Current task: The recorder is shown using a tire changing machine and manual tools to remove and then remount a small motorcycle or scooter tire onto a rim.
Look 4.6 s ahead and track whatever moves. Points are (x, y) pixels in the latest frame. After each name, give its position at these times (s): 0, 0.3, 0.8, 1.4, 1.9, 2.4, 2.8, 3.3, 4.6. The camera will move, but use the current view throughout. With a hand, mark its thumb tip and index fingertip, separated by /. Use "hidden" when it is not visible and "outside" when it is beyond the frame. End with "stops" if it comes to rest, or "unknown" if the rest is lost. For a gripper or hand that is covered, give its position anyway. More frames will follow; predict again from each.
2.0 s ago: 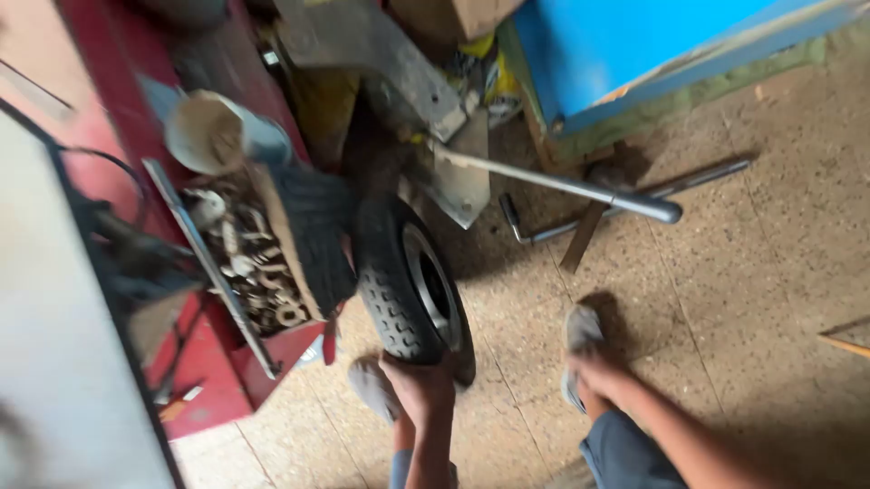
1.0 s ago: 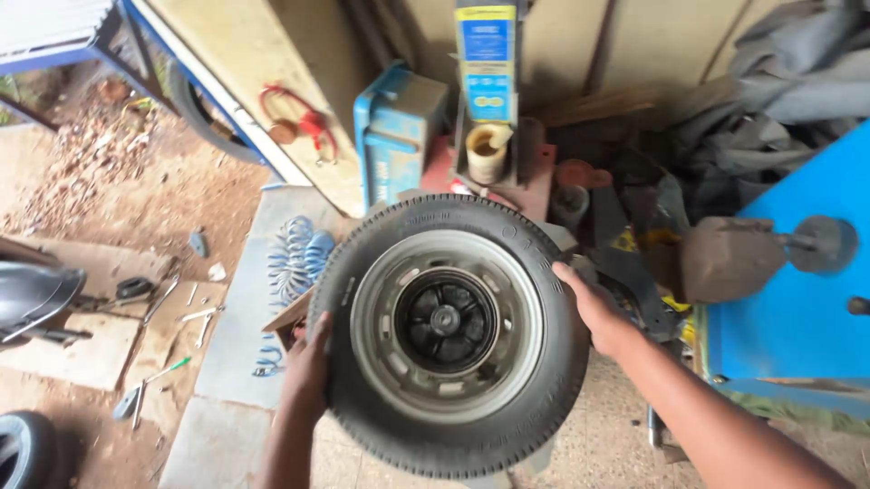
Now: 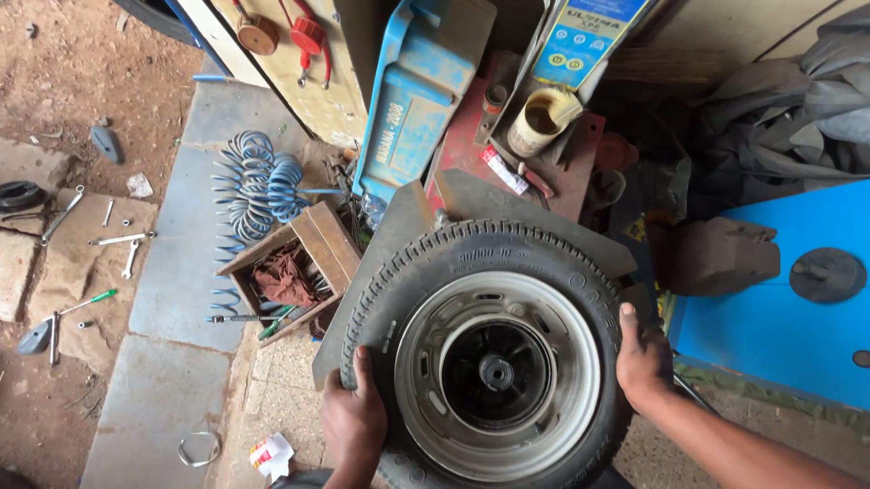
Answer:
small black tire on silver rim: (492, 364) (490, 350) (490, 368) (509, 390) (528, 398) (510, 373) (504, 368) (509, 369) (505, 379)
left hand: (362, 347)/(337, 372) (364, 349)/(337, 371) (362, 347)/(335, 369) (278, 426)/(331, 400) (384, 477)/(376, 432) (376, 414)/(390, 407) (370, 419)/(381, 414) (392, 436)/(406, 440) (381, 430)/(382, 440)
right hand: (627, 309)/(628, 348) (621, 305)/(629, 329) (621, 304)/(624, 318) (702, 324)/(648, 294) (682, 343)/(651, 313) (632, 316)/(610, 310) (620, 309)/(601, 306) (631, 311)/(614, 301) (629, 339)/(609, 326)

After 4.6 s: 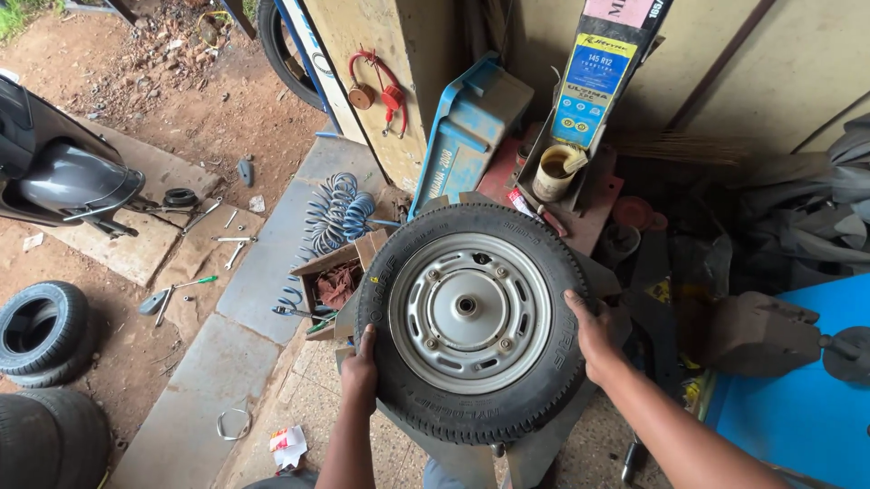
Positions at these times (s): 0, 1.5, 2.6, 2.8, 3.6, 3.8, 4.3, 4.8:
small black tire on silver rim: (470, 316) (469, 318) (470, 311) (468, 311) (472, 308) (472, 306) (471, 309) (474, 298)
left hand: (369, 328)/(371, 352) (421, 322)/(395, 290) (416, 326)/(398, 295) (413, 325)/(395, 293) (421, 215)/(402, 208) (439, 191)/(425, 190) (430, 173)/(425, 182) (410, 302)/(404, 282)
right hand: (567, 293)/(565, 297) (515, 319)/(509, 279) (517, 315)/(509, 275) (543, 293)/(568, 271) (574, 282)/(601, 288) (570, 279)/(601, 286) (572, 282)/(596, 288) (582, 290)/(610, 302)

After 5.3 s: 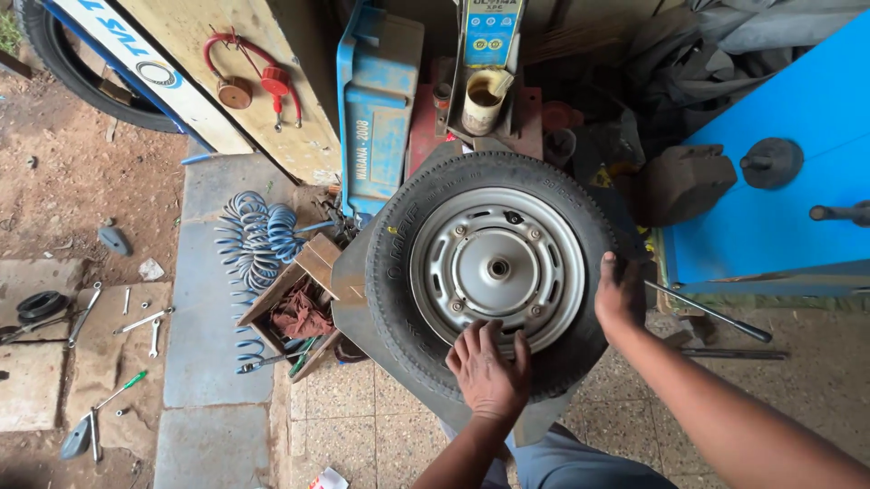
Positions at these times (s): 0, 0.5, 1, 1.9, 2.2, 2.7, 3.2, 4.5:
small black tire on silver rim: (498, 274) (503, 278) (507, 284) (502, 278) (506, 302) (502, 280) stops
left hand: (521, 336)/(497, 321) (508, 342)/(478, 314) (490, 342)/(468, 303) (490, 305)/(472, 268) (661, 325)/(641, 285) (597, 294)/(591, 276) (613, 314)/(609, 292) (489, 215)/(461, 193)
right hand: (610, 254)/(634, 256) (581, 213)/(607, 203) (600, 254)/(637, 246) (622, 277)/(639, 274) (742, 105)/(753, 120) outside outside outside

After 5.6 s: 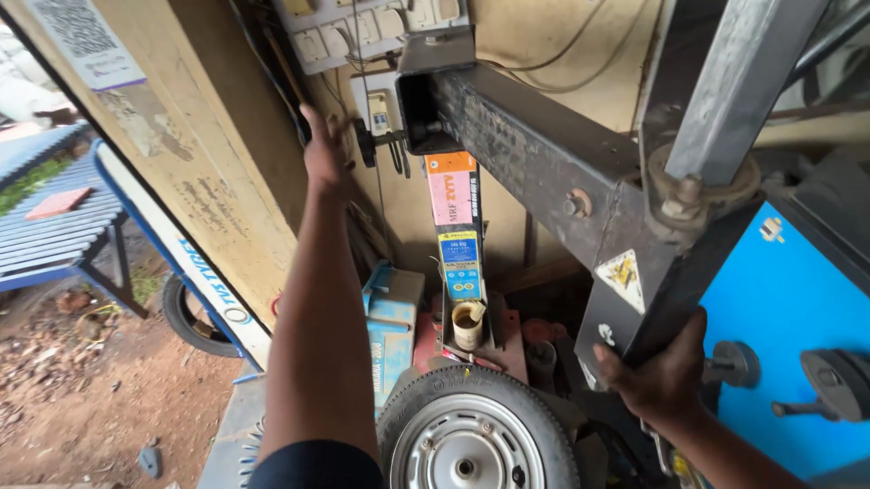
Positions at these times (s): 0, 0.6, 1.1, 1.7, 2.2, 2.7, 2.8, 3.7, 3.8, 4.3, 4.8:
dark steel tire changer swing arm with mounting shaft: (612, 217) (610, 223) (608, 225) (590, 228) (584, 231) (587, 234) (584, 234) (583, 238) (582, 238) (579, 237) (586, 226)
black star-shaped adjustment knob: (364, 141) (364, 144) (361, 146) (358, 144) (354, 147) (352, 144) (351, 145) (352, 145) (346, 146) (347, 142) (358, 137)
left hand: (307, 112)/(338, 126) (316, 104)/(369, 114) (321, 103)/(377, 121) (317, 104)/(367, 116) (309, 108)/(356, 116) (302, 101)/(352, 114) (309, 101)/(359, 113) (310, 123)/(354, 146) (300, 113)/(352, 126) (310, 114)/(346, 137) (320, 113)/(361, 158)
right hand: (599, 349)/(661, 304) (594, 351)/(654, 303) (589, 351)/(645, 302) (597, 298)/(651, 240) (590, 303)/(646, 237) (591, 305)/(649, 248) (590, 307)/(646, 249) (587, 311)/(644, 253) (587, 312)/(641, 256) (585, 311)/(638, 259) (590, 299)/(642, 247)

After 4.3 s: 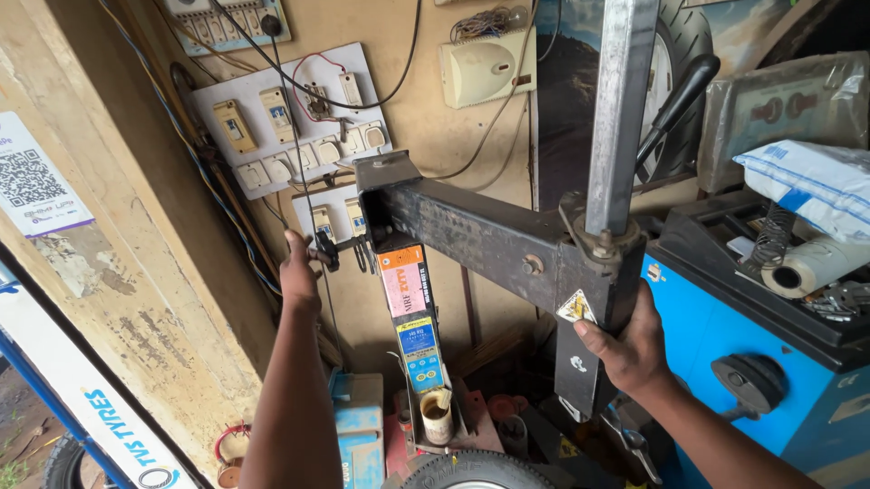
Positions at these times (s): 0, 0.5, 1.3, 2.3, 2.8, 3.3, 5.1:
dark steel tire changer swing arm with mounting shaft: (556, 272) (559, 264) (566, 264) (570, 260) (555, 266) (511, 281) (533, 298)
left hand: (289, 233)/(318, 249) (294, 232)/(332, 265) (294, 224)/(335, 250) (296, 225)/(327, 235) (325, 227)/(336, 244) (334, 229)/(347, 260) (496, 472)/(527, 473)
right hand: (583, 327)/(604, 277) (583, 316)/(603, 267) (584, 312)/(602, 263) (587, 310)/(606, 264) (574, 318)/(598, 275) (524, 353)/(559, 301) (746, 216)/(724, 222)

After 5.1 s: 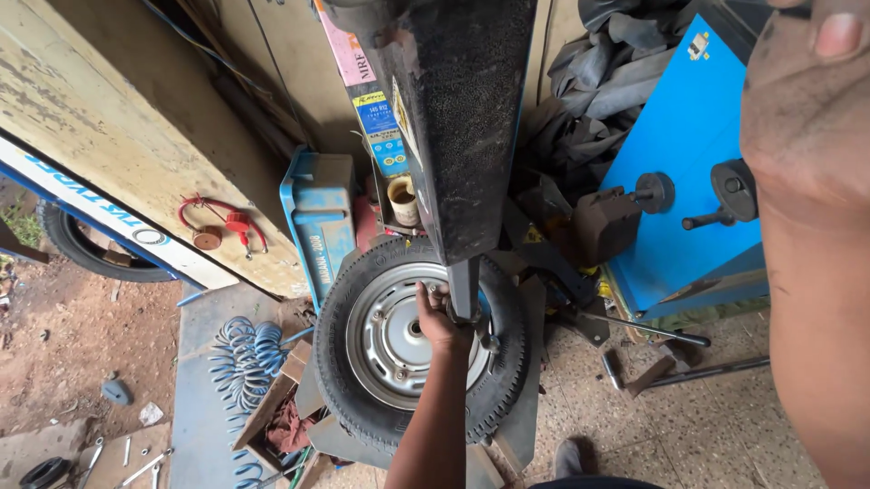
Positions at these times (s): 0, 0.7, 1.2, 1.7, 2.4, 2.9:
dark steel tire changer swing arm with mounting shaft: (455, 109) (429, 110) stops
left hand: (416, 287)/(446, 292) (552, 364)/(549, 338) (547, 353)/(543, 333) (553, 372)/(537, 338) (549, 370)/(533, 332) (527, 374)/(526, 348)

